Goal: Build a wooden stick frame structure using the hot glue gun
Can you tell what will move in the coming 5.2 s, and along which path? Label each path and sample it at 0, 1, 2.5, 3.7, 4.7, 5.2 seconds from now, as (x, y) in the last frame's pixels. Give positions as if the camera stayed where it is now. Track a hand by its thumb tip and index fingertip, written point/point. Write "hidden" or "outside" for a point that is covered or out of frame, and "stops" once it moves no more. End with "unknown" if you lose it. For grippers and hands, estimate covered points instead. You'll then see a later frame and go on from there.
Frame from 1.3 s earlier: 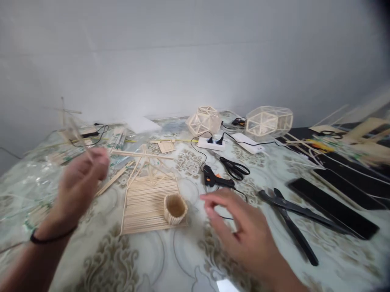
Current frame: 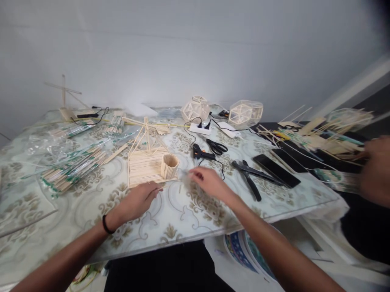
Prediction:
black hot glue gun: (202, 153) (216, 174) (188, 191) (185, 190) (215, 155) (206, 170)
long wooden stick: (157, 187) (170, 180) (167, 185) (167, 184) (163, 177) (164, 180)
left hand: (157, 189)/(161, 195) (166, 184)/(175, 187) (166, 187)/(172, 192) (166, 187)/(172, 193) (161, 182)/(167, 186) (163, 183)/(166, 191)
right hand: (191, 174)/(189, 173) (200, 170)/(200, 176) (181, 188)/(186, 192) (182, 187)/(187, 190) (215, 153)/(216, 158) (188, 191)/(182, 190)

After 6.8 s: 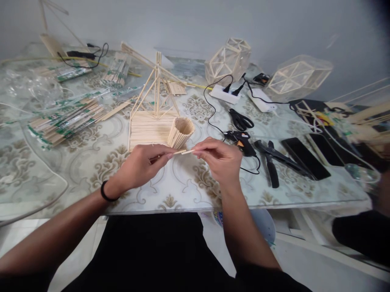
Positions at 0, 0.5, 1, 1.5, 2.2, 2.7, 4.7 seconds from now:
black hot glue gun: (240, 140) (240, 140) (240, 140) (240, 140) (240, 140) (240, 140) (284, 150)
long wooden stick: (172, 153) (173, 154) (172, 155) (169, 157) (170, 160) (171, 161) (171, 140)
short wooden stick piece: (188, 152) (187, 152) (185, 152) (181, 154) (184, 158) (184, 159) (182, 133)
left hand: (172, 155)/(178, 155) (173, 156)/(178, 155) (173, 157)/(181, 156) (176, 159)/(180, 154) (177, 161)/(182, 159) (176, 162)/(183, 160) (166, 145)/(172, 148)
right hand: (191, 151)/(194, 150) (190, 152)/(194, 151) (189, 152)/(192, 152) (185, 154)/(187, 154) (180, 160)/(179, 158) (179, 161)/(180, 159) (241, 153)/(242, 153)

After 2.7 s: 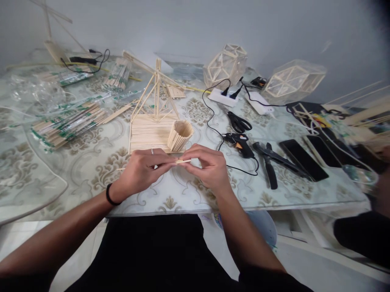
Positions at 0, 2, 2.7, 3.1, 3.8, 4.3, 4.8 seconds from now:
black hot glue gun: (238, 143) (272, 153) (202, 172) (199, 172) (199, 171) (202, 170) (225, 150)
long wooden stick: (171, 163) (171, 143) (170, 150) (171, 151) (171, 152) (171, 151) (165, 148)
short wooden stick piece: (183, 161) (181, 136) (180, 144) (180, 145) (181, 145) (181, 146) (176, 141)
left hand: (176, 164)/(182, 162) (166, 148)/(172, 151) (169, 155)/(171, 159) (169, 155)/(173, 159) (170, 156)/(173, 161) (169, 155)/(173, 161) (163, 152)/(165, 156)
right hand: (179, 163)/(179, 161) (238, 155)/(240, 155) (187, 168)/(195, 173) (186, 167)/(192, 172) (188, 165)/(195, 172) (190, 164)/(198, 170) (213, 151)/(220, 151)

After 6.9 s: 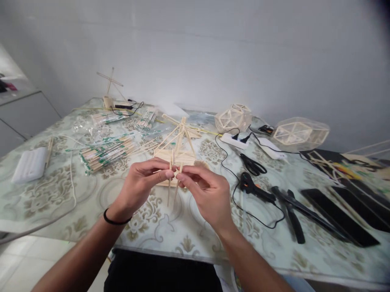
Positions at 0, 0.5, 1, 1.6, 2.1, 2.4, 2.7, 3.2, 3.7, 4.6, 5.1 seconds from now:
long wooden stick: (170, 177) (173, 190) (173, 187) (173, 188) (174, 187) (176, 198) (178, 209) (178, 207) (179, 207) (178, 199) (178, 201)
short wooden stick piece: (172, 161) (177, 171) (178, 171) (180, 170) (180, 170) (186, 184) (192, 195) stops
long wooden stick: (177, 185) (180, 190) (179, 187) (178, 185) (179, 185) (181, 195) (183, 209) (184, 209) (183, 209) (183, 203) (183, 205)
left hand: (174, 174)/(173, 171) (183, 180)/(179, 177) (183, 179)/(179, 176) (181, 179)/(180, 177) (181, 181)/(180, 178) (186, 196)/(184, 194) (188, 210)/(186, 206) (194, 206)/(194, 205) (193, 205)/(194, 205) (194, 200)/(192, 196) (195, 202)/(193, 198)
right hand: (177, 174)/(176, 172) (180, 175)/(178, 174) (180, 175)/(178, 176) (181, 174)/(180, 176) (182, 174)/(180, 179) (188, 189)/(183, 174) (192, 210)/(185, 195) (193, 205)/(186, 190) (193, 205)/(188, 191) (192, 205)/(185, 187) (193, 207)/(190, 190)

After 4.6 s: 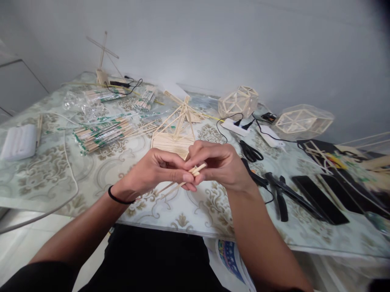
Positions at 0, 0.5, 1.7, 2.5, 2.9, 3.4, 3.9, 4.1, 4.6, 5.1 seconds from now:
black long-handled cutting pliers: (282, 191) (282, 191) (296, 193) (216, 195) (206, 190) (205, 184) (237, 178) (266, 161) (284, 174) (287, 175)
long wooden stick: (179, 178) (178, 180) (188, 167) (199, 188) (189, 189) (182, 190) (190, 186) (183, 191) (174, 187) (179, 195)
short wooden stick piece: (196, 170) (195, 173) (199, 163) (213, 187) (210, 187) hidden hidden hidden hidden hidden
long wooden stick: (183, 182) (183, 184) (190, 170) (200, 192) (191, 193) (184, 194) (192, 189) (185, 194) (176, 191) (183, 199)
left hand: (195, 180)/(193, 176) (195, 182)/(194, 178) (195, 170)/(191, 173) (198, 187)/(205, 191) (195, 185)/(200, 193) (198, 184)/(200, 193) (210, 182)/(208, 186) (211, 177)/(207, 180) (204, 181)/(195, 182) (210, 192)/(200, 189)
right hand: (193, 184)/(187, 166) (194, 186)/(191, 169) (293, 199)/(297, 192) (220, 196)/(218, 183) (212, 193)/(211, 186) (214, 190)/(210, 187) (229, 179)/(235, 190) (259, 167)/(265, 171) (274, 170)/(280, 174) (266, 164)/(260, 165)

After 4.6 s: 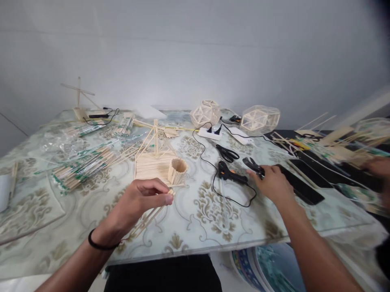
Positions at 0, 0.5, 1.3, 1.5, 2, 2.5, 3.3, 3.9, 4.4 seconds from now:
black long-handled cutting pliers: (258, 170) (255, 173) (236, 187) stops
long wooden stick: (151, 211) (155, 219) (147, 228) (146, 227) (147, 223) (147, 223) (134, 174) (136, 173) (152, 191)
long wooden stick: (154, 215) (159, 222) (156, 232) (155, 231) (153, 226) (153, 226) (139, 173) (139, 172) (156, 193)
left hand: (177, 198)/(171, 201) (182, 208)/(175, 207) (177, 222)/(174, 219) (176, 222)/(174, 220) (175, 219)/(170, 216) (176, 215)/(172, 211) (131, 138)/(132, 148) (128, 142)/(128, 149) (179, 186)/(170, 188)
right hand: (249, 169)/(256, 171) (233, 168)/(231, 168) (168, 224)/(167, 220) (168, 222)/(168, 218) (170, 219)/(167, 210) (169, 215)/(168, 208) (146, 191)/(135, 203) (150, 193)/(140, 207) (178, 192)/(168, 175)

